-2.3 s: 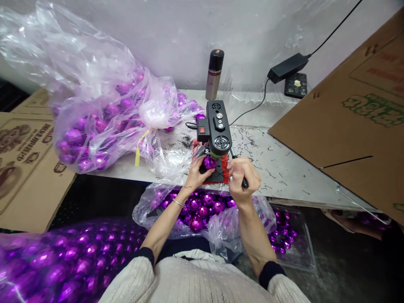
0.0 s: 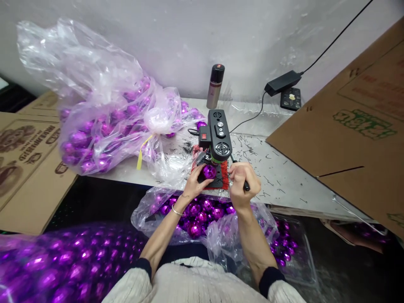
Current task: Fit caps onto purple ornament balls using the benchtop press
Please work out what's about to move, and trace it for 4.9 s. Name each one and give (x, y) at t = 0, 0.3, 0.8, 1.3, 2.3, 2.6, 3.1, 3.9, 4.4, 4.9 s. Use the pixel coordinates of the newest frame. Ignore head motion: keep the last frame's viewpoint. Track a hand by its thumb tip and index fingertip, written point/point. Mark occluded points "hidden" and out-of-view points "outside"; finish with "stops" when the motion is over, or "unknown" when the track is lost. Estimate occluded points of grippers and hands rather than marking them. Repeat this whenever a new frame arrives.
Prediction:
purple ornament ball: (209, 172) (203, 199) hidden hidden hidden hidden hidden hidden hidden hidden
purple ornament ball: hidden hidden hidden (187, 145) (212, 170) (211, 171) (212, 170) (212, 171) (211, 170) hidden
black press lever handle: (244, 181) (239, 185) (238, 185) (239, 185) (240, 184) (237, 186) (234, 187) (233, 188) (237, 187) (241, 181)
left hand: (212, 180)/(206, 164) (205, 210)/(210, 199) (178, 144)/(180, 141) (189, 143)/(186, 140) (216, 177)/(209, 163) (215, 178)/(209, 162) (215, 178)/(209, 163) (215, 178)/(209, 163) (216, 177)/(210, 162) (195, 217)/(193, 200)
right hand: (236, 170)/(229, 180) (234, 176)/(226, 184) (233, 177)/(226, 185) (233, 174)/(227, 183) (233, 174)/(226, 181) (231, 178)/(225, 185) (229, 182)/(223, 186) (228, 185)/(222, 186) (233, 178)/(225, 184) (236, 171)/(227, 179)

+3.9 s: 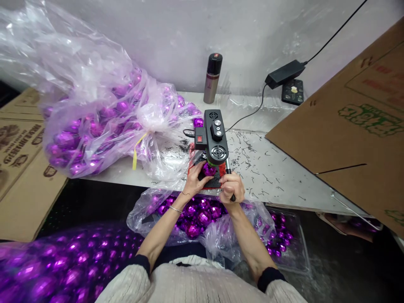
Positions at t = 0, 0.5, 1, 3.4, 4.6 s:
black press lever handle: (231, 189) (235, 189) (240, 184) (237, 188) (236, 189)
left hand: (213, 177)/(206, 161) (213, 176)/(207, 160) (192, 218)/(190, 200) (184, 134)/(180, 124) (209, 174)/(202, 161)
right hand: (226, 187)/(220, 187) (231, 180)/(223, 185) (235, 173)/(225, 181) (231, 179)/(224, 189) (230, 178)/(222, 186)

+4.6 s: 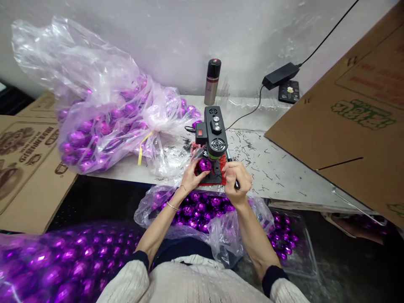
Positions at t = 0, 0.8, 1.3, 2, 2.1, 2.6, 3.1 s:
left hand: (210, 171)/(203, 159) (201, 168)/(198, 158) (211, 172)/(206, 159) (214, 173)/(209, 159) stops
right hand: (229, 170)/(222, 177) (229, 171)/(223, 178) (229, 171)/(223, 179) (226, 176)/(221, 181) (227, 178)/(221, 181) (229, 180)/(221, 182) (233, 169)/(225, 177)

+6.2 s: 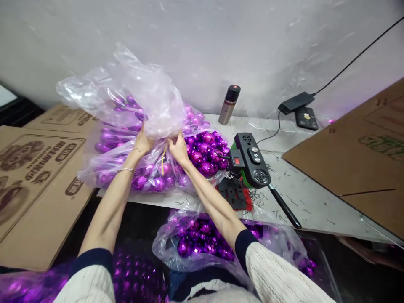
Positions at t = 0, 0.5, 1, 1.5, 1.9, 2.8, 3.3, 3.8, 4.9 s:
purple ornament ball: hidden hidden hidden (230, 218) (225, 192) (232, 189) (233, 190) (233, 190) hidden
plastic bag of purple balls with yellow tie: (148, 135) (156, 143) stops
black press lever handle: (287, 209) (287, 209) (287, 209) (287, 209) (287, 209) (287, 209) (284, 215) (271, 215) (277, 214)
right hand: (166, 136)/(175, 125) (204, 215)/(198, 205) (242, 239)/(233, 233) (236, 234)/(235, 220) (243, 232)/(237, 222) (265, 231)/(265, 219) (272, 210)/(265, 209) (268, 214)/(258, 215) (269, 206)/(263, 213)

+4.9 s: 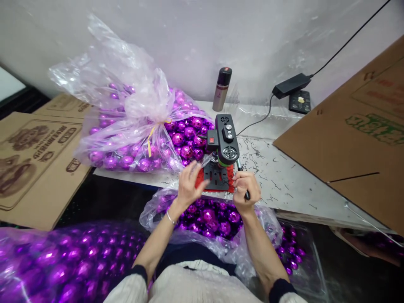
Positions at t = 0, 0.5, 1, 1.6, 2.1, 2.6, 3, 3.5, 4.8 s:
purple ornament ball: hidden (192, 161) (198, 181) (198, 172) (211, 170) (217, 173) (218, 174) (218, 173) hidden
left hand: (206, 182)/(199, 164) (194, 168)/(195, 157) (200, 187)/(201, 182) (199, 173)/(195, 166) (216, 174)/(208, 161) (222, 180)/(216, 164) (222, 180)/(216, 164) (222, 181)/(216, 164) (200, 164)/(195, 153)
right hand: (239, 181)/(233, 188) (239, 181)/(232, 188) (239, 181)/(232, 187) (244, 173)/(236, 182) (242, 175)/(235, 183) (240, 178)/(234, 185) (237, 186)/(231, 190) (237, 188)/(230, 190) (241, 178)/(234, 186)

